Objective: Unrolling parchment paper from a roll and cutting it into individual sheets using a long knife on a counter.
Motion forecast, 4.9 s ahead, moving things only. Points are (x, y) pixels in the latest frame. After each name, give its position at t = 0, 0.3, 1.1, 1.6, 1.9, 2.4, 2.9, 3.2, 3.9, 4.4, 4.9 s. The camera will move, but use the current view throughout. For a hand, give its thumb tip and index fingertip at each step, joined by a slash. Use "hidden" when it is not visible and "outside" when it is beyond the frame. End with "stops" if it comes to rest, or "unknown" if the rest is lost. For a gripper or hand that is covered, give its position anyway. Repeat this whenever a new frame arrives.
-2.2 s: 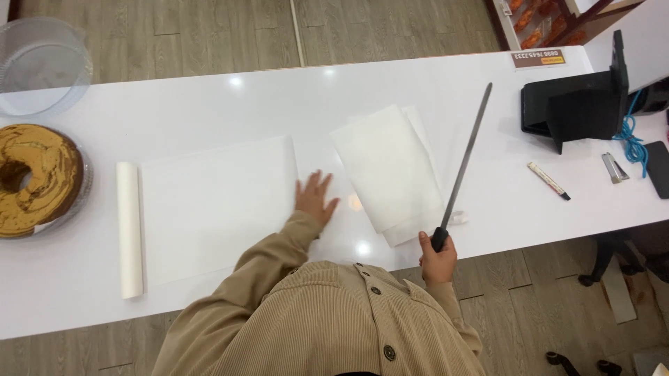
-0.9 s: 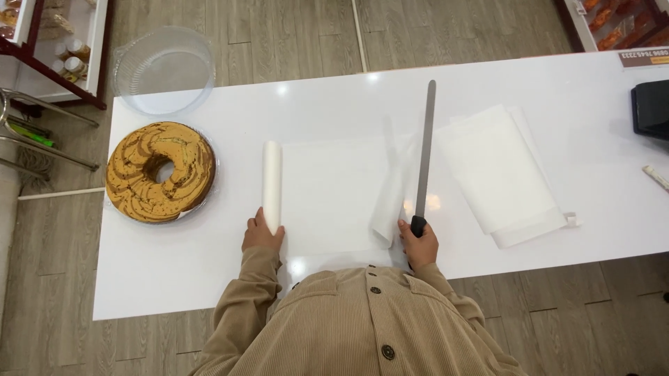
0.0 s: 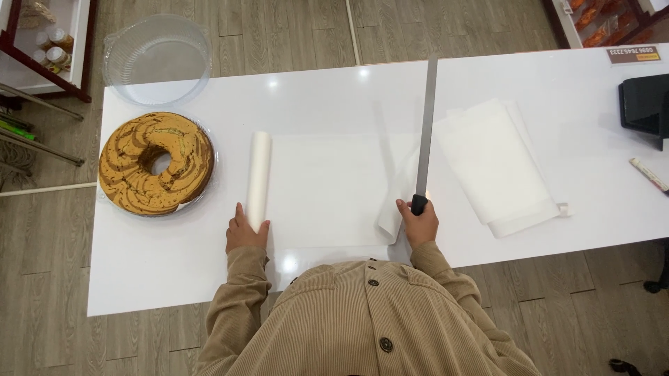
long knife with black handle: (425, 140) (413, 139) (401, 139) (386, 147) (398, 147) (351, 175) (434, 146) (465, 133) (467, 138) (472, 121) (326, 170)
left hand: (266, 220)/(236, 206) (258, 221)/(231, 208) (261, 224)/(235, 212) (254, 221)/(230, 209) (254, 223)/(230, 210) (254, 222)/(231, 208) (277, 223)/(248, 205) (285, 228)/(257, 206) (312, 226)/(298, 196) (359, 228)/(356, 205) (370, 186)/(356, 189)
right hand: (398, 200)/(410, 207) (392, 203)/(409, 206) (389, 204)/(410, 207) (378, 210)/(404, 211) (397, 213)/(417, 207) (374, 235)/(395, 221) (421, 214)/(437, 210) (436, 193)/(449, 200) (450, 205)/(465, 202) (442, 203)/(459, 198) (368, 233)/(377, 224)

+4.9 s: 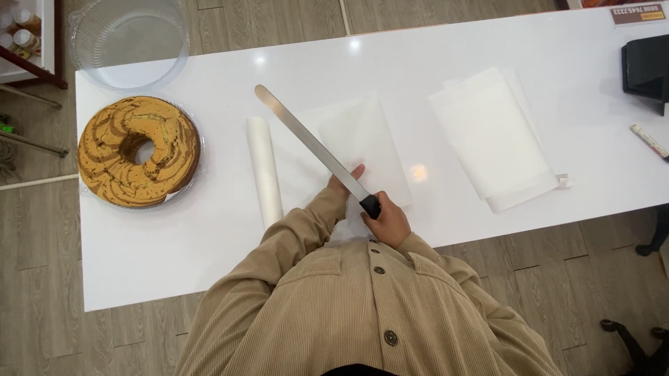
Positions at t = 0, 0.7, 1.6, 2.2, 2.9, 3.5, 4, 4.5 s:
long knife with black handle: (319, 151) (353, 141) (414, 200) (420, 260) (380, 176) (386, 176) (395, 177) (398, 168)
left hand: (365, 166)/(351, 169) (327, 181)/(317, 156) (320, 198)/(309, 155) stops
right hand: (365, 215)/(374, 205) (370, 204)/(384, 203) (437, 262)/(453, 258) (451, 313)/(472, 313) (391, 224)/(402, 210) (399, 225)/(402, 214) (406, 227)/(409, 215) (414, 216)/(417, 204)

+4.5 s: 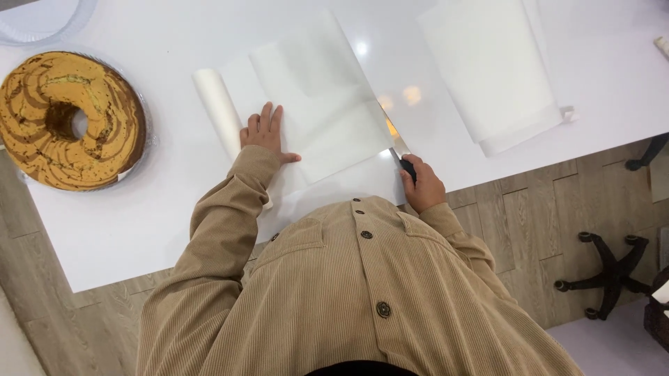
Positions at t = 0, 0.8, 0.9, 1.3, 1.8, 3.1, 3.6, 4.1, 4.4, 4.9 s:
long knife with black handle: (384, 117) (384, 102) (383, 101) (399, 13) (384, 43) outside (424, 10) (430, 9) (409, 36) outside
parchment paper roll: (224, 127) (224, 127) (224, 127) (224, 127) (224, 127) (224, 127) (224, 127) (272, 172) (249, 182) (249, 184)
cut parchment sheet: hidden hidden hidden (319, 93) (339, 102) (501, 51) (505, 74) stops
left hand: (299, 159)/(278, 109) (301, 155)/(275, 105) (301, 155)/(275, 104) (301, 157)/(275, 105) (340, 166)/(308, 122) (403, 131)/(368, 96) (371, 142)/(348, 118) (287, 168)/(268, 140) (268, 174)/(244, 143) (273, 166)/(249, 135)
right hand: (402, 172)/(406, 158) (414, 154)/(415, 141) (411, 151)/(412, 138) (409, 80)/(414, 65) (391, 127)/(408, 100) (528, 86)/(567, 53) (424, 105)/(446, 69) (412, 107)/(441, 76) (415, 123)/(444, 87) (474, 86)/(515, 56)

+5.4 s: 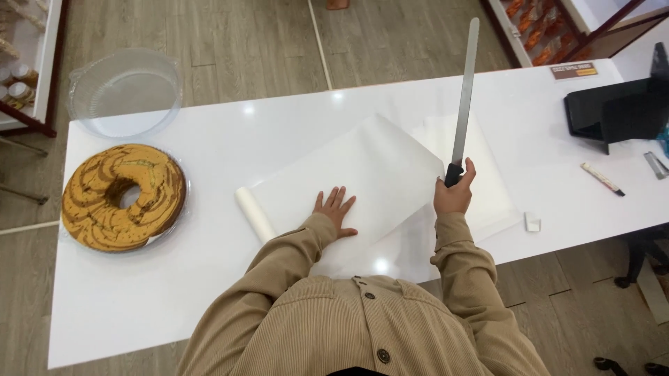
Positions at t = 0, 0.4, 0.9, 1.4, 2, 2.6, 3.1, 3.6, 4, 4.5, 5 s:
long knife with black handle: (464, 107) (414, 132) (323, 175) (333, 172) (343, 180) (355, 190) (363, 197) (365, 196) (415, 243) (413, 275) (358, 205)
left hand: (359, 232)/(354, 199) (377, 211)/(373, 197) (330, 191)/(320, 187) (301, 213)/(269, 178) (308, 233)/(286, 199) (311, 242)/(286, 199) (314, 240)/(288, 198) (313, 243)/(289, 199) stops
right hand: (440, 181)/(467, 160) (410, 208)/(435, 185) (362, 246)/(371, 209) (362, 242)/(371, 208) (364, 242)/(374, 210) (370, 238)/(377, 208) (372, 235)/(379, 205) (374, 234)/(380, 205) (443, 302)/(445, 281) (450, 340)/(450, 319) (384, 248)/(383, 236)

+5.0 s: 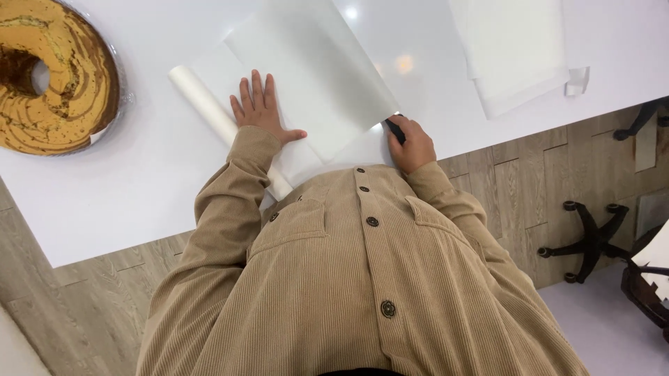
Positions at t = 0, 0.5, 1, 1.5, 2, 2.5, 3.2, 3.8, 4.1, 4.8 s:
long knife with black handle: (361, 78) (378, 76) (388, 79) (376, 43) outside (413, 9) outside outside outside outside
cut parchment sheet: hidden hidden hidden (326, 82) (331, 76) (346, 80) (485, 32) (496, 9) (493, 7) (488, 9)
left hand: (306, 136)/(268, 76) (303, 135)/(269, 77) (303, 138)/(272, 77) (304, 139)/(275, 77) (318, 140)/(288, 79) (347, 131)/(320, 80) (350, 110)/(322, 75) stops
right hand: (392, 135)/(391, 120) (401, 129)/(403, 115) (414, 138)/(416, 124) (412, 105)/(414, 89) (385, 83)/(406, 51) (401, 80)/(425, 36) (562, 24)/outside (571, 11)/outside (574, 14)/outside (594, 50)/(638, 25)

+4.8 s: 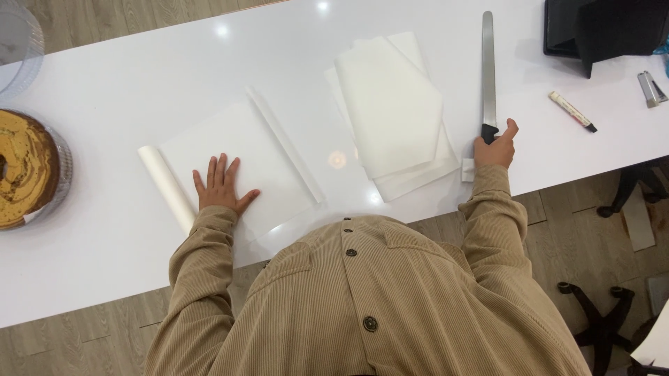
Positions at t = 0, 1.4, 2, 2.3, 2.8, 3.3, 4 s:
long knife with black handle: (488, 81) (487, 97) stops
cut parchment sheet: (390, 110) (400, 101) (406, 115) (403, 115) (406, 110) stops
right hand: (483, 141)/(512, 122) (437, 96)/(442, 66) (445, 116)/(462, 100) (446, 116)/(465, 101) (445, 124)/(459, 111) (361, 199)/(378, 207) (363, 196)/(378, 204)

